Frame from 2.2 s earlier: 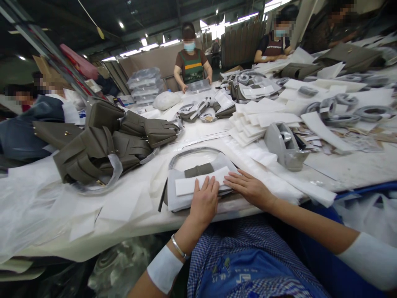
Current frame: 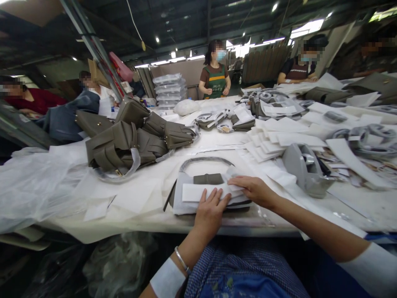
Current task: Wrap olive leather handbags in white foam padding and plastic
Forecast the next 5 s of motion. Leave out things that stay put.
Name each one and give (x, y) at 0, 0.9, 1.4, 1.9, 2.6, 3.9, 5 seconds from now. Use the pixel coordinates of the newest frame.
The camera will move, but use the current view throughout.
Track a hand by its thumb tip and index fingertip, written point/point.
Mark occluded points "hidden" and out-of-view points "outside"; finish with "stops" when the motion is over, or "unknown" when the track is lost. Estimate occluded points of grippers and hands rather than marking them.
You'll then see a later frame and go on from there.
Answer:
thin translucent white wrapping strip: (234, 185) (232, 178) (236, 181) (229, 171) (220, 156) (236, 197) (243, 221)
right hand: (243, 188)/(227, 184) (228, 169)/(228, 161) (244, 186)/(238, 175) (232, 165)/(229, 167) (219, 138)/(218, 143) (222, 182)/(218, 179) (255, 234)/(241, 231)

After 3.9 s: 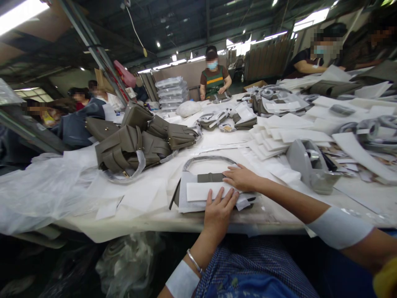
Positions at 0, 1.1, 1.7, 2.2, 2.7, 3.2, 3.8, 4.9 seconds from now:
thin translucent white wrapping strip: (239, 195) (246, 217) (242, 201) (242, 205) (245, 215) (248, 232) (246, 214) (235, 186)
right hand: (224, 180)/(221, 177) (258, 230)/(244, 226) (249, 203)/(240, 201) (246, 206)/(239, 204) (263, 227)/(247, 217) (253, 230)/(241, 228) (253, 210)/(239, 209) (236, 178)/(234, 176)

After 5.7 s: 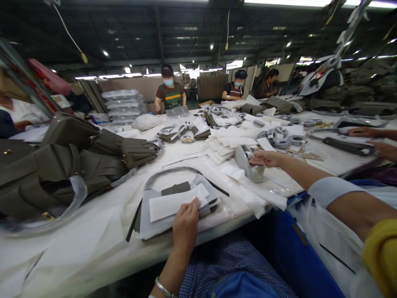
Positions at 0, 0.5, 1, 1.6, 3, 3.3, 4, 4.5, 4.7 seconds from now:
olive handbag with white foam padding: (176, 201) (177, 200) (177, 199) (176, 200) (178, 200) (177, 199) (176, 197) (191, 192) (191, 191)
thin translucent white wrapping strip: (201, 195) (202, 194) (202, 193) (200, 197) (199, 191) (199, 194) (197, 194) (212, 187) (210, 185)
left hand: (195, 211)/(200, 200) (196, 211)/(200, 200) (196, 211)/(201, 199) (198, 210)/(200, 201) (199, 209)/(201, 200) (198, 210)/(201, 200) (191, 217)/(194, 200) (179, 219)/(184, 203) (185, 221)/(184, 203)

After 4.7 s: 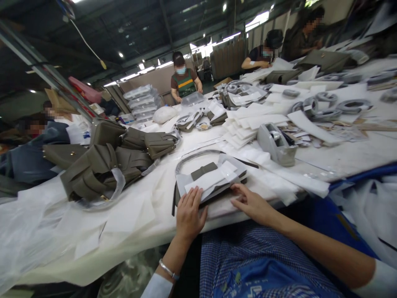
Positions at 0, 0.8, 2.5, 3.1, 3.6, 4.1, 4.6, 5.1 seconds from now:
olive handbag with white foam padding: (208, 178) (201, 174) (213, 186) (214, 186) (213, 186) (216, 184) (216, 184) (212, 188)
thin translucent white wrapping strip: (228, 171) (216, 161) hidden hidden hidden (234, 172) (236, 173) (239, 173)
thin translucent white wrapping strip: hidden (260, 165) (216, 164) (197, 171) (191, 177) (212, 204) (218, 212) (213, 203)
left hand: (205, 205)/(203, 189) (192, 199)/(190, 185) (217, 209)/(222, 198) (217, 209)/(221, 199) (217, 210)/(221, 198) (217, 213)/(214, 205) (214, 213)/(215, 201) (211, 214)/(215, 201)
right hand: (232, 200)/(231, 190) (252, 167)/(249, 168) (199, 169)/(198, 166) (187, 166)/(189, 167) (176, 165)/(179, 167) (215, 201)/(205, 205) (222, 216)/(217, 214) (197, 182)/(201, 184)

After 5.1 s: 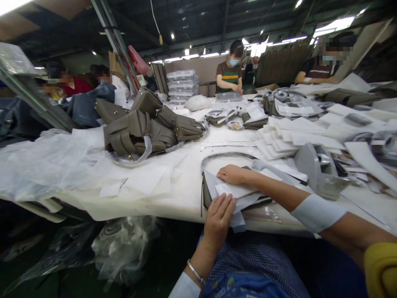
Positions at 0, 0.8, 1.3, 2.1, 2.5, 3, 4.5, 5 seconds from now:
olive handbag with white foam padding: (236, 187) (248, 181) (249, 180) (248, 180) (248, 180) (249, 180) (243, 176) (242, 176)
thin translucent white wrapping strip: (273, 182) (276, 183) (277, 184) (275, 183) (275, 184) (277, 184) (268, 173) (270, 175)
thin translucent white wrapping strip: (230, 201) (231, 200) (232, 215) (232, 213) (232, 213) (232, 222) (227, 184) (227, 183)
left hand: (226, 210)/(236, 200) (225, 199)/(234, 190) (222, 199)/(234, 188) (226, 208)/(234, 187) (225, 199)/(235, 190) (226, 199)/(235, 191) (224, 196)/(230, 186) (223, 195)/(230, 184)
right hand: (217, 176)/(220, 180) (248, 215)/(237, 203) (241, 228)/(230, 228) (236, 205)/(232, 206) (242, 210)/(232, 207) (237, 221)/(227, 218) (223, 179)/(225, 175) (333, 161)/(334, 163)

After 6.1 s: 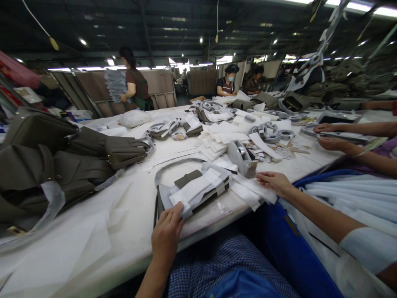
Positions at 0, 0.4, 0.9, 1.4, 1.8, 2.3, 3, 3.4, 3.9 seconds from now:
thin translucent white wrapping strip: (214, 178) (212, 179) (212, 183) (209, 183) stops
right hand: (255, 175)/(258, 175) (222, 194)/(219, 195) (178, 208)/(182, 208) (176, 204)/(182, 204) (175, 215)/(185, 210) (179, 202)/(181, 203) (180, 199)/(179, 198) (179, 202)/(175, 196) (175, 200)/(175, 190)

